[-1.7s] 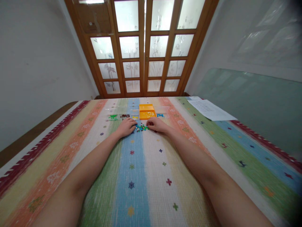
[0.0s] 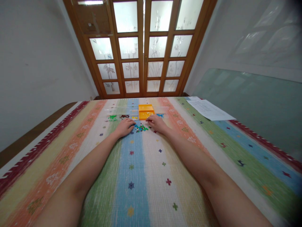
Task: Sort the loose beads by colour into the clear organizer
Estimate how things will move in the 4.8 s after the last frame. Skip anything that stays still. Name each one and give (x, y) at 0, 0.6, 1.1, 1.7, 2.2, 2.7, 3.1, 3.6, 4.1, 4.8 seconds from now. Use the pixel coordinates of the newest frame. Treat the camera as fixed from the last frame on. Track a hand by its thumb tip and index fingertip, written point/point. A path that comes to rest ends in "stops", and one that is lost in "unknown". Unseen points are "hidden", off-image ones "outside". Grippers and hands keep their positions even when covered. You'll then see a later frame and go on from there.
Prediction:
small white bead: hidden (146, 125) (152, 115) hidden hidden hidden hidden hidden hidden hidden
small green bead: hidden hidden hidden hidden hidden hidden hidden hidden (144, 127) (115, 114)
left hand: (133, 126)/(137, 125) (134, 126)/(137, 125) (134, 126)/(137, 125) (134, 126)/(137, 125) (134, 126)/(137, 125) (134, 127)/(137, 125) (135, 126)/(138, 123) (146, 131)/(148, 128) (144, 129)/(147, 127) (114, 113)/(117, 114)
right hand: (149, 122)/(146, 122) (148, 124)/(146, 125) (154, 117)/(152, 117) (155, 118)/(153, 118) (152, 128)/(151, 128) (151, 126)/(149, 126) (148, 125)/(146, 125) (150, 123)/(147, 124) stops

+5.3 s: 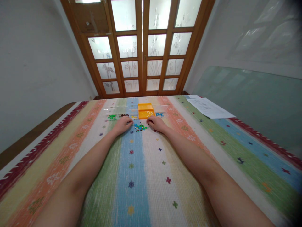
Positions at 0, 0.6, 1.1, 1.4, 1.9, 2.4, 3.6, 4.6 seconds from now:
small brown bead: hidden (138, 130) (136, 130) (132, 121) (122, 114) hidden hidden hidden
left hand: (132, 123)/(133, 124) (136, 132)/(138, 131) (136, 132)/(137, 132) (133, 123)/(133, 122) (122, 115)/(122, 113) (137, 125)/(139, 122) (140, 126)/(143, 126) (126, 117)/(128, 116)

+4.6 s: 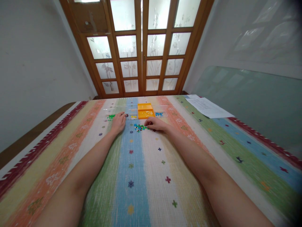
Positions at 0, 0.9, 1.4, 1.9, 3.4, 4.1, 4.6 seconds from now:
small blue bead: (145, 125) (163, 110) hidden hidden hidden hidden hidden
small green bead: hidden hidden hidden hidden (133, 119) (112, 114) hidden
left hand: (125, 117)/(128, 116) (146, 133)/(149, 131) (147, 134)/(151, 132) (147, 133)/(151, 131) (134, 120)/(134, 120) (112, 115)/(112, 115) (115, 116)/(115, 117)
right hand: (148, 127)/(146, 127) (164, 111)/(163, 110) (161, 112)/(159, 112) (158, 113)/(156, 113) (152, 117)/(150, 116) (149, 125)/(147, 126) (141, 123)/(140, 123)

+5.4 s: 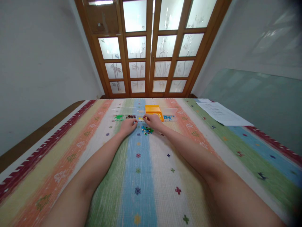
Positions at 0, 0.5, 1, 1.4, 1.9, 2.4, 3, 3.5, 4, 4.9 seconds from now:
small blue bead: hidden hidden (150, 126) (150, 126) (167, 114) hidden hidden hidden hidden hidden
left hand: (137, 123)/(137, 123) (142, 129)/(143, 128) (147, 126)/(147, 128) (149, 127)/(149, 128) (143, 127)/(146, 127) (145, 129)/(147, 128) (152, 135)/(155, 135) (154, 137)/(156, 137) (153, 138)/(155, 138) (130, 117)/(130, 117)
right hand: (144, 119)/(144, 119) (152, 127)/(150, 129) (150, 128)/(150, 128) (150, 129)/(150, 129) (169, 115)/(169, 116) (167, 118)/(166, 118) (162, 120)/(161, 120) (162, 120)/(160, 121) (161, 120)/(160, 121) (157, 129)/(155, 131)

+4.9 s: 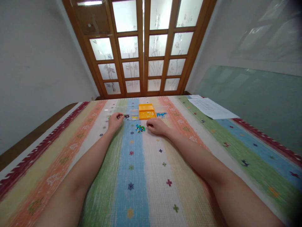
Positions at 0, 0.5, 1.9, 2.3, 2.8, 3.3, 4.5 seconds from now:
small white bead: hidden hidden hidden (137, 130) (145, 122) (153, 113) hidden
left hand: (123, 117)/(123, 116) (112, 116)/(111, 117) (129, 121)/(129, 123) (129, 122)/(129, 124) (130, 122)/(130, 124) (135, 126)/(137, 126) (135, 127)/(138, 127)
right hand: (149, 127)/(148, 128) (148, 128)/(147, 129) (141, 130)/(138, 130) (140, 133)/(138, 134) (147, 123)/(146, 123) (154, 115)/(153, 113) (151, 117)/(150, 115)

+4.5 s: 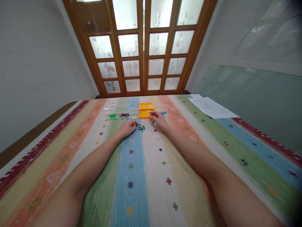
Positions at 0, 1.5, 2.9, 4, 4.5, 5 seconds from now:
left hand: (135, 126)/(138, 126) (120, 115)/(121, 117) (142, 129)/(144, 127) (143, 128)/(143, 128) (143, 127)/(143, 127) (139, 125)/(140, 126)
right hand: (151, 116)/(150, 113) (146, 126)/(142, 127) (145, 126)/(145, 126) (148, 124)/(147, 124) (147, 126)/(147, 126) (146, 131)/(145, 130)

